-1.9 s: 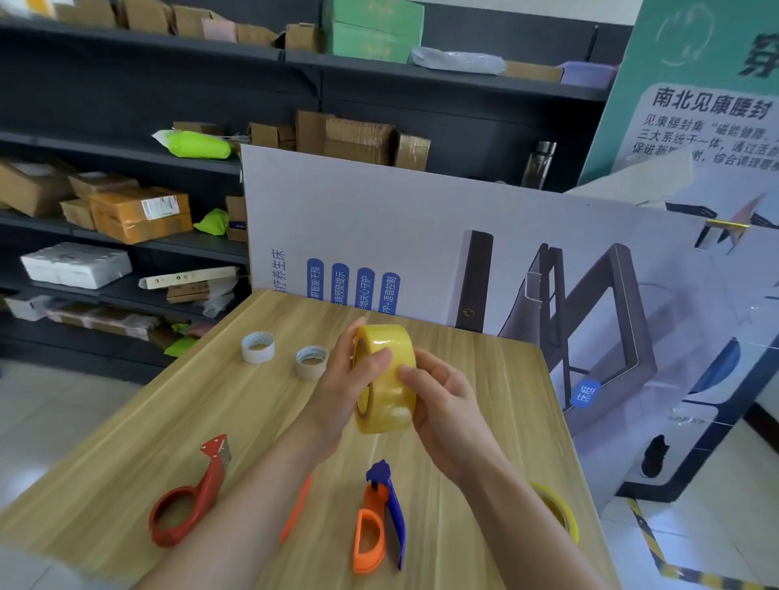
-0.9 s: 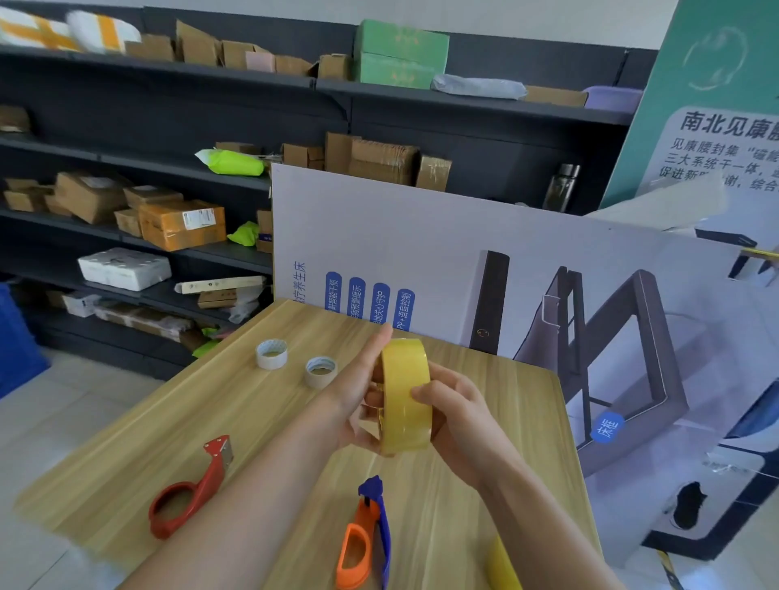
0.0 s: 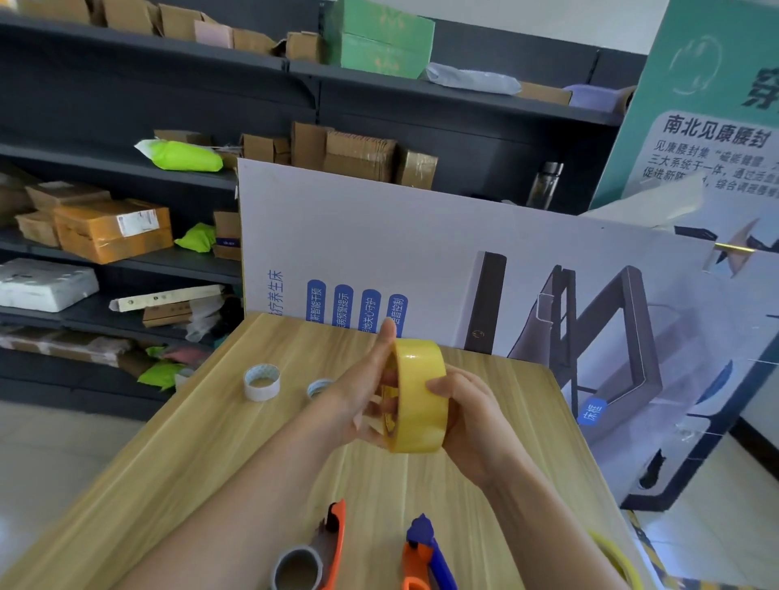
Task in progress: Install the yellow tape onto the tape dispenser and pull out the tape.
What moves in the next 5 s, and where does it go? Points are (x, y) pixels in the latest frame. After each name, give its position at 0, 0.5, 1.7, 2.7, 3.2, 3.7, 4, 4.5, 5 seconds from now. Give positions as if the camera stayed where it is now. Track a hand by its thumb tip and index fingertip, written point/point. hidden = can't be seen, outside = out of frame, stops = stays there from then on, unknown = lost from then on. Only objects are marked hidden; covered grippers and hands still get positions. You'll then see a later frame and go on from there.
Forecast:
yellow tape roll: (415, 395) (433, 388) (451, 423) (467, 524) (424, 578) outside outside outside outside
left hand: (396, 319)/(421, 371) (426, 323)/(429, 350) (417, 342)/(424, 357) (448, 518)/(440, 496) (408, 558)/(411, 535) (411, 567)/(425, 547) (410, 560)/(425, 540) (418, 558)/(427, 546) (407, 543)/(408, 534)
right hand: (425, 388)/(396, 372) (449, 347)/(420, 365) (442, 402)/(429, 398) (435, 557)/(443, 538) (456, 546)/(452, 538) (449, 570)/(456, 577) (451, 567)/(459, 575) (452, 572)/(456, 578) outside

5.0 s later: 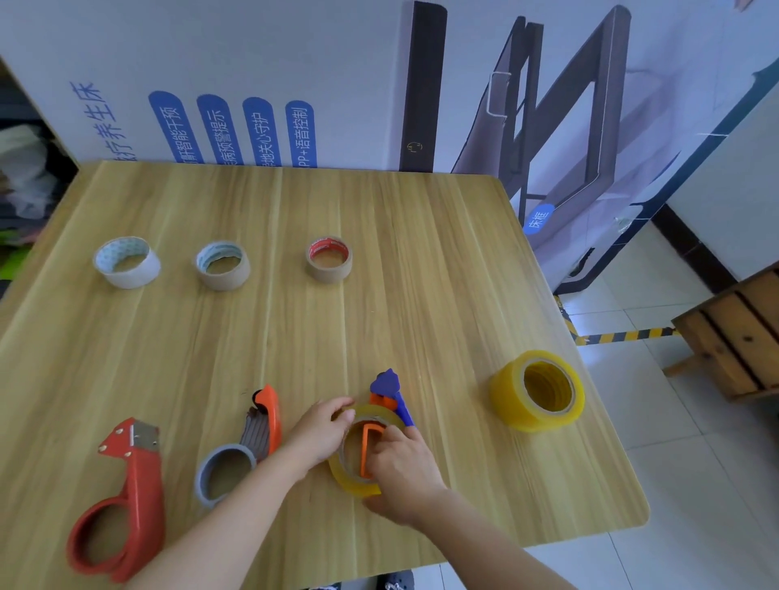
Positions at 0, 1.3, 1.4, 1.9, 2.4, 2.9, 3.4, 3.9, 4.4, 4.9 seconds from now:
yellow tape roll: (366, 450) (345, 338) (342, 340) (331, 332) (361, 312) (371, 298) (380, 301) (365, 319) (353, 345) (346, 374)
orange and blue tape dispenser: (380, 427) (313, 298) (308, 299) (293, 282) (312, 263) (326, 245) (342, 254) (315, 293) (298, 313) (287, 344)
left hand: (351, 406)/(352, 394) (283, 211)/(296, 209) (286, 216)/(299, 205) (250, 170)/(290, 179) (305, 165)/(330, 140) (330, 203)/(325, 221) (352, 210)/(336, 226) (305, 146)/(290, 174) (262, 100)/(252, 137) (227, 61)/(230, 100)
right hand: (362, 486)/(375, 468) (342, 318)/(320, 319) (339, 314)/(312, 315) (308, 355)/(291, 310) (336, 323)/(319, 282) (344, 309)/(329, 266) (349, 311)/(350, 276) (314, 288)/(330, 291) (300, 352)/(318, 314) (290, 335)/(300, 331)

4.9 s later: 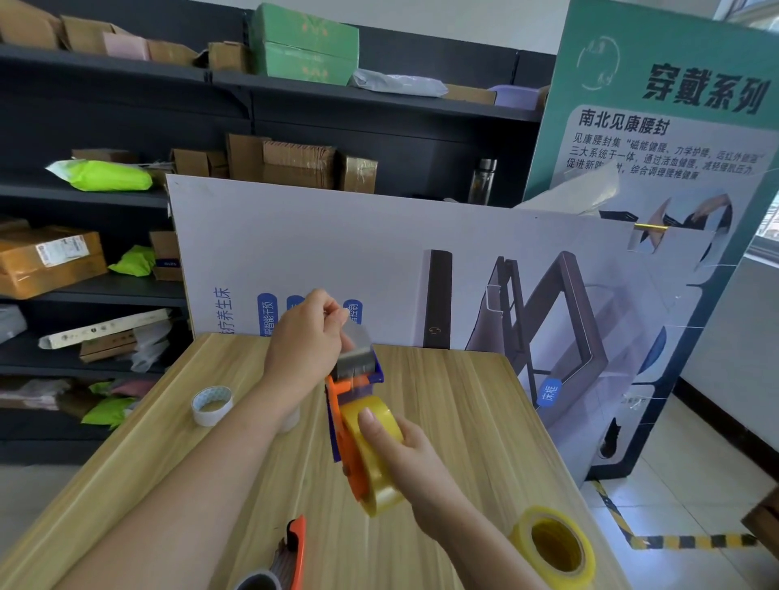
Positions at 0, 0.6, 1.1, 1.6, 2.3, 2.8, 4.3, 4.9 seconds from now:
yellow tape roll: (375, 454) (389, 454) (402, 449) (399, 443) (413, 441) (415, 443) (424, 456) (433, 430)
orange and blue tape dispenser: (351, 420) (360, 423) (371, 417) (373, 409) (381, 407) (387, 410) (402, 426) (416, 401)
left hand: (341, 303)/(339, 316) (332, 300)/(340, 302) (350, 317)/(346, 329) (360, 317)/(352, 319) (339, 275)/(332, 279) (312, 261)/(306, 268) (319, 342)/(307, 342) (369, 433)/(374, 427)
right hand: (350, 419)/(351, 429) (368, 412)/(370, 424) (374, 408)/(379, 416) (375, 408)/(382, 418) (395, 407)/(394, 420) (397, 415)/(405, 435) (431, 415)/(430, 421) (452, 387)/(431, 395)

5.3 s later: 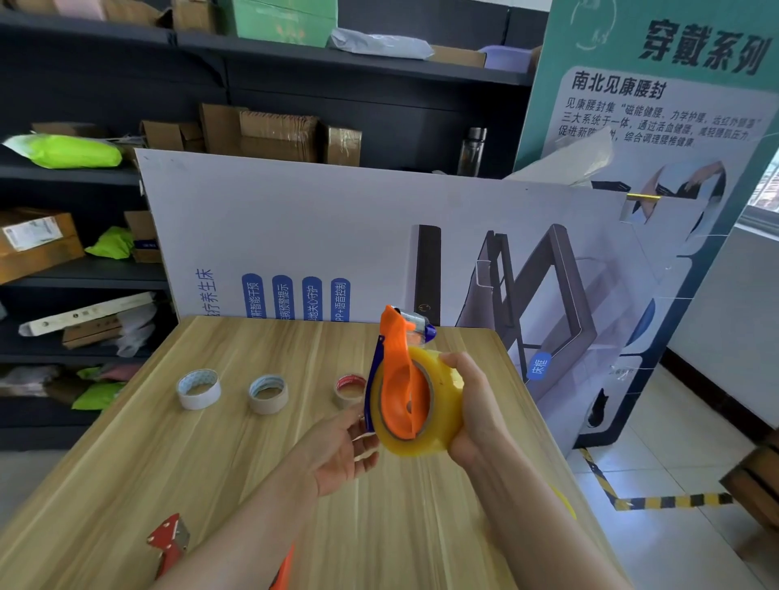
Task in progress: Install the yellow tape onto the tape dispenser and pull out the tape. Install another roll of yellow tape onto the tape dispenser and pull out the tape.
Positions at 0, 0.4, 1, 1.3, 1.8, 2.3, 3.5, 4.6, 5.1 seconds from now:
yellow tape roll: (415, 401) (430, 404) (442, 480) (424, 520) outside outside outside outside (455, 587)
orange and blue tape dispenser: (398, 375) (403, 376) (404, 422) (397, 436) (386, 473) (391, 535) outside outside (402, 578)
yellow tape roll: (564, 502) (564, 502) (564, 502) (564, 502) (564, 502) (564, 502) (564, 502) (564, 502) (537, 512)
left hand: (375, 400)/(385, 417) (367, 393)/(399, 420) (387, 494)/(404, 491) (387, 524)/(388, 510) outside outside outside outside (496, 558)/(481, 523)
right hand: (432, 357)/(413, 365) (437, 356)/(420, 364) (443, 405)/(427, 413) (437, 425)/(420, 432) (422, 470)/(407, 475) (421, 528)/(413, 544) (401, 567)/outside outside/(425, 572) (535, 537)/(539, 524)

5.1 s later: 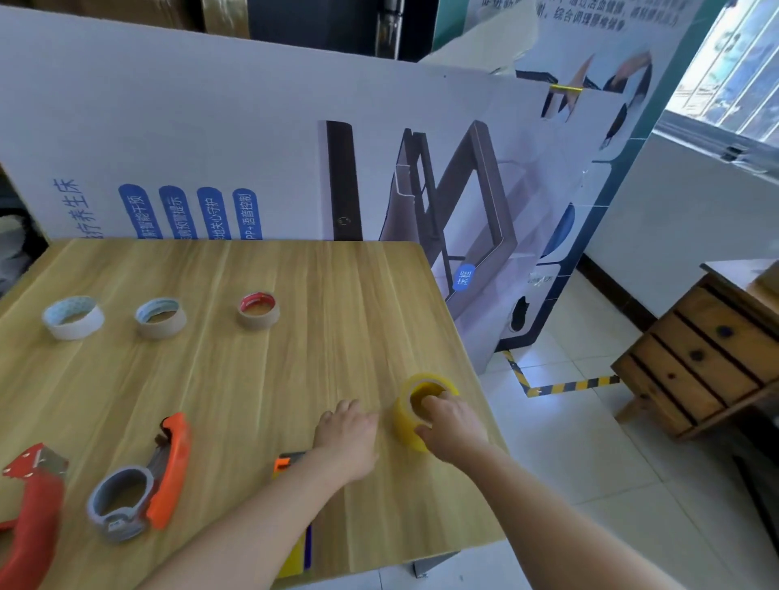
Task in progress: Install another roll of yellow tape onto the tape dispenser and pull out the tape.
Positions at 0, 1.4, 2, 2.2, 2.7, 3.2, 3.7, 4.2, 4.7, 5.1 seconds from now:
yellow tape roll: (428, 403) (424, 301) (383, 279) (356, 276) (229, 288) (135, 301) (146, 272) (139, 280) (42, 255) outside
left hand: (379, 445)/(371, 417) (438, 266)/(413, 261) (421, 289)/(364, 225) (396, 292)/(328, 221) (233, 273)/(212, 237) (123, 289)/(130, 248) (171, 292)/(131, 208) (65, 212)/(145, 231) outside/(35, 189) outside
right hand: (417, 423)/(425, 412) (435, 309)/(427, 317) (405, 228)/(385, 259) (357, 245)/(354, 264) (228, 262)/(230, 288) (116, 273)/(134, 300) (153, 249)/(147, 259) (145, 271)/(91, 268) (20, 222)/outside outside

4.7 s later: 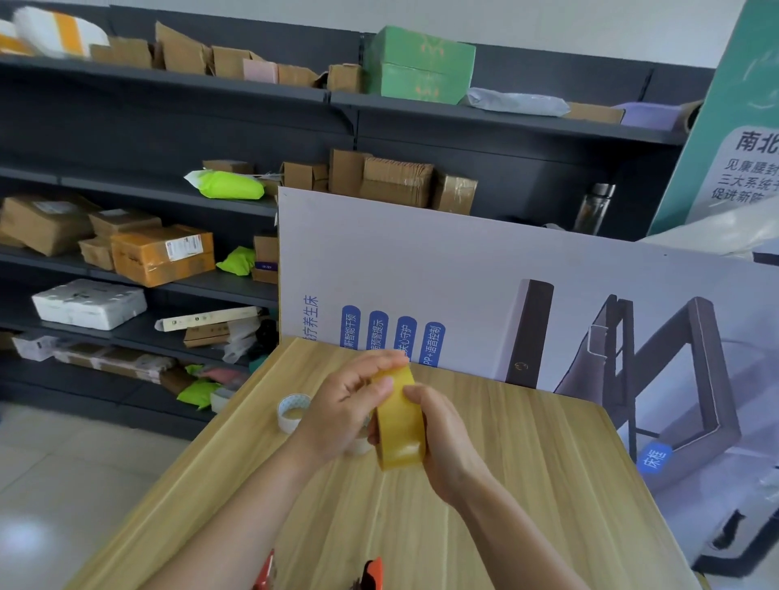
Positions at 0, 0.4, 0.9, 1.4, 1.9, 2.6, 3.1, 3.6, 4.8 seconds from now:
yellow tape roll: (398, 415) (326, 390) (337, 378) (356, 361) (344, 353) (343, 344) (355, 342) (359, 350) (361, 356)
left hand: (389, 380)/(408, 363) (322, 350)/(342, 341) (333, 355)/(345, 325) (371, 379)/(375, 313) (351, 379)/(350, 302) (356, 387)/(345, 295) (374, 401)/(345, 279) (384, 399)/(368, 294) (346, 307)/(367, 330)
right hand: (401, 391)/(371, 406) (328, 384)/(311, 375) (345, 362)/(334, 372) (371, 350)/(369, 346) (355, 357)/(339, 356) (363, 351)/(338, 332) (364, 332)/(365, 325) (370, 348)/(353, 358) (378, 364)/(337, 336)

